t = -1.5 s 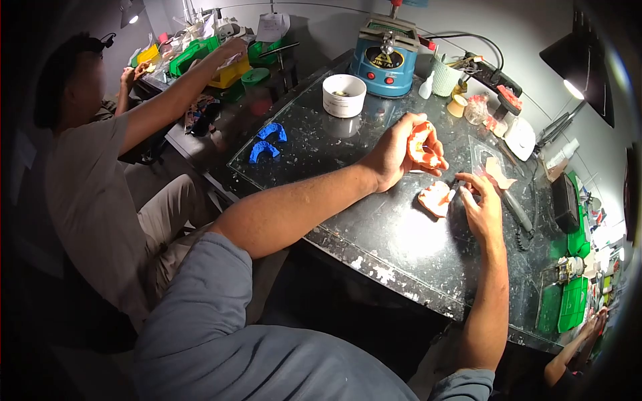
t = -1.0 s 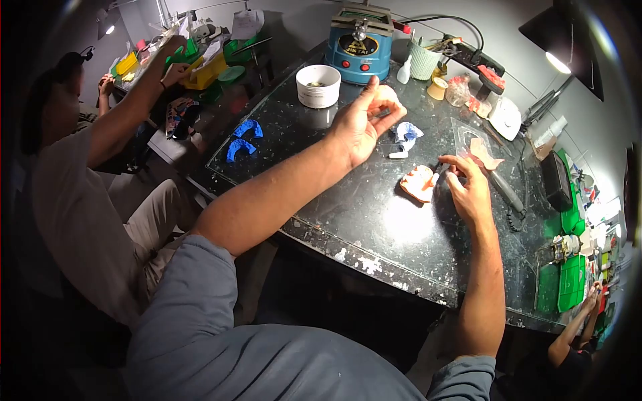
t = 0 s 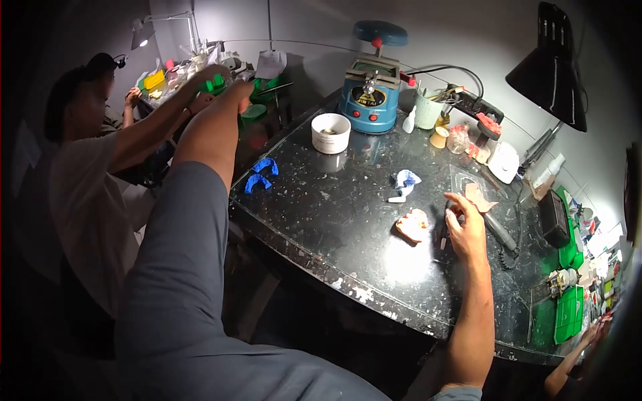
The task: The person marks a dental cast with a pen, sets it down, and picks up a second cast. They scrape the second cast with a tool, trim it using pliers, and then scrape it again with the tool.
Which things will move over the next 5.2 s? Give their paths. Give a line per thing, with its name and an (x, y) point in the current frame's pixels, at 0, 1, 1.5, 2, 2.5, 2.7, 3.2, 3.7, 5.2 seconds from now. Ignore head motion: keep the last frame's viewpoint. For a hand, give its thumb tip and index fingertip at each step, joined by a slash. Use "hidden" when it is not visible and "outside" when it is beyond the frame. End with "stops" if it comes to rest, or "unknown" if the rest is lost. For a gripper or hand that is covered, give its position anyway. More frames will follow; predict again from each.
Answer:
orange horseshoe-shaped dental cast: hidden hidden hidden (421, 195) (407, 207) (406, 209) (415, 200) (420, 199) (426, 188)
black pen with white end: (444, 230) (444, 230) (444, 230) (449, 230) (468, 194) (485, 204) (447, 214) (463, 206) (465, 210)
left hand: (246, 83)/(251, 83) (256, 97)/(256, 92) (234, 62)/(230, 50) (412, 178)/(434, 157) (407, 175)/(429, 176) (406, 159)/(429, 179) (406, 169)/(433, 185) (417, 168)/(440, 183) (412, 170)/(433, 186)
right hand: (450, 211)/(449, 194) (452, 211)/(456, 187) (451, 214)/(449, 199) (448, 216)/(448, 205) (469, 194)/(476, 183) (481, 193)/(482, 187) (420, 216)/(438, 199) (429, 216)/(456, 189) (437, 206)/(458, 194)

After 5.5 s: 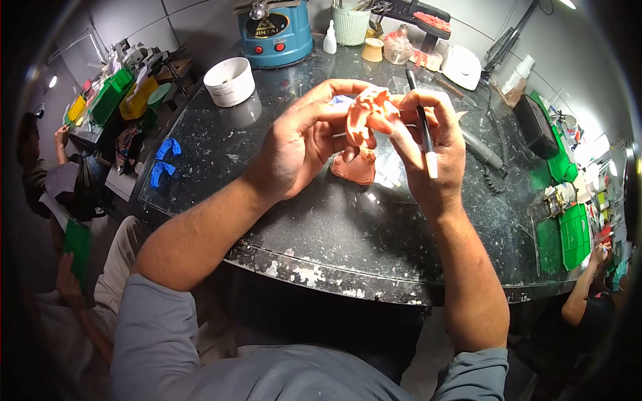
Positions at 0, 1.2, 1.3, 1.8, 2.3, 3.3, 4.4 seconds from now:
orange horseshoe-shaped dental cast: (370, 113) (355, 97) (351, 105) (349, 105) (341, 105) (343, 126) (341, 123)
black pen with white end: (421, 120) (419, 120) (417, 117) (399, 127) (414, 124) (440, 119) (429, 143)
left hand: (333, 94)/(371, 88) (347, 98)/(368, 84) (351, 106)/(371, 88) (352, 110)/(373, 94) (328, 92)/(354, 88) (340, 90)/(364, 105) (330, 86)/(355, 104)
right hand: (388, 120)/(402, 102) (375, 127)/(398, 98) (372, 125)/(390, 92) (364, 134)/(374, 103) (393, 115)/(389, 91) (409, 111)/(411, 88) (391, 137)/(395, 115)

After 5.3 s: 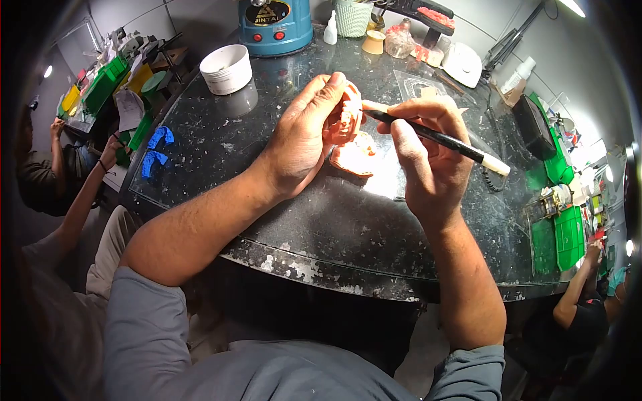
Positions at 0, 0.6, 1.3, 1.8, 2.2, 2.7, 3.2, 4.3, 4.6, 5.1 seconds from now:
black pen with white end: (436, 137) (435, 137) (434, 139) (434, 137) (433, 132) (432, 135) (430, 137) (428, 137) (422, 137) (420, 140)
left hand: (331, 71)/(356, 93) (329, 77)/(359, 88) (329, 76)/(364, 93) (326, 77)/(359, 86) (345, 83)/(361, 93) (340, 83)/(360, 91) (342, 82)/(364, 92) (332, 78)/(344, 99) stops

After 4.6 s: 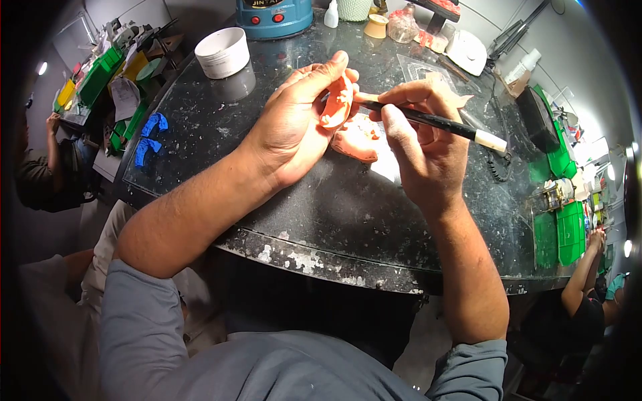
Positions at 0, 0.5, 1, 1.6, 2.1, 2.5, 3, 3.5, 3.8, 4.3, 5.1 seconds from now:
orange horseshoe-shaped dental cast: (338, 100) (338, 101) (335, 94) (347, 73) (346, 74) (345, 72) (344, 73) (344, 77) (345, 78) stops
black pen with white end: (431, 120) (429, 124) (436, 122) (448, 112) (445, 113) (444, 115) (442, 118) (454, 112) stops
left hand: (334, 53)/(347, 73) (334, 53)/(351, 69) (332, 79)/(340, 70) (350, 81)/(353, 62) (349, 83)/(353, 61) (349, 82)/(352, 59) (348, 79)/(345, 57) (354, 80)/(340, 62) (357, 83)/(340, 57) (356, 84)/(338, 56) (353, 80)/(339, 63)
right hand: (383, 112)/(387, 99) (377, 116)/(381, 103) (385, 111)/(389, 97) (402, 96)/(406, 82) (396, 101)/(400, 91) (398, 101)/(396, 92) (390, 112)/(396, 99) (411, 97)/(412, 91) (414, 90)/(414, 86) (409, 93)/(410, 90) (408, 96)/(409, 92)

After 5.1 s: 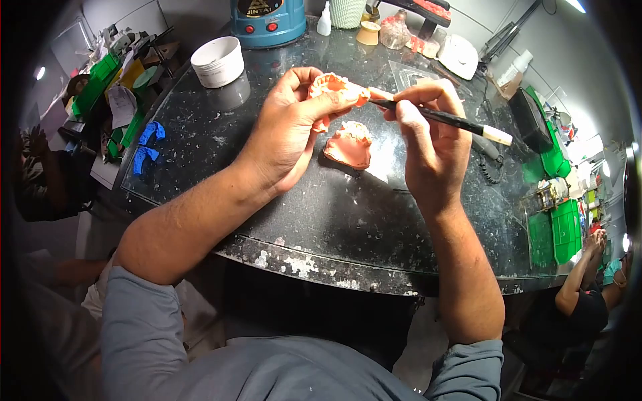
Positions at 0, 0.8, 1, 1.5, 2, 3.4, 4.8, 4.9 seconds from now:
orange horseshoe-shaped dental cast: (336, 92) (347, 112) (346, 112) (346, 113) (343, 108) (370, 102) stops
left hand: (344, 90)/(330, 73) (353, 87)/(373, 101) (354, 88)/(374, 102) (356, 88)/(373, 103) (325, 71)/(371, 94) (355, 101)/(378, 90) stops
right hand: (396, 104)/(398, 100) (395, 101)/(400, 85) (394, 102)/(398, 85) (394, 104)/(400, 89) (396, 105)/(402, 91) (406, 97)/(407, 88) (395, 105)/(398, 96) (396, 105)/(400, 97)

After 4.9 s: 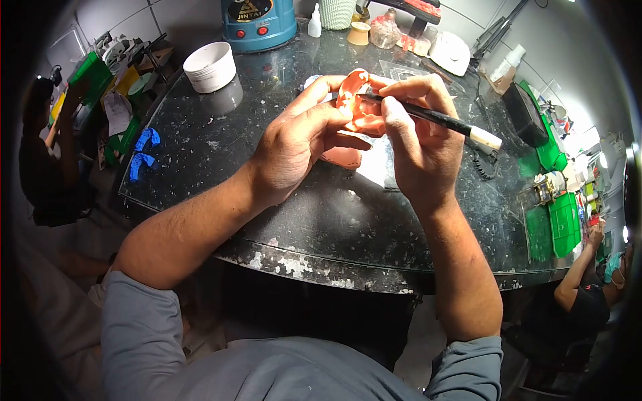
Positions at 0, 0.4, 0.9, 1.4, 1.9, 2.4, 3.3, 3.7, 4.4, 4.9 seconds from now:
orange horseshoe-shaped dental cast: (356, 102) (355, 101) (356, 98) (356, 97) (283, 63) (288, 59) (322, 95) stops
black pen with white end: (430, 115) (429, 117) (430, 117) (438, 117) (458, 92) (432, 14) (410, 134) (404, 131) (397, 133) (393, 138)
left hand: (340, 101)/(365, 88) (339, 99)/(365, 87) (340, 98)/(364, 83) (336, 95)/(363, 80) (258, 40)/(301, 53) (260, 39)/(309, 52) (300, 66)/(356, 86) (304, 65)/(363, 87) (307, 62)/(360, 87) (303, 62)/(354, 86)
right hand: (383, 103)/(386, 95) (379, 105)/(382, 99) (382, 109)/(384, 100) (388, 106)/(390, 105) (432, 73)/(424, 58) (444, 8)/(440, 6) (377, 119)/(381, 98) (370, 120)/(373, 100) (359, 123)/(363, 100) (353, 132)/(357, 107)

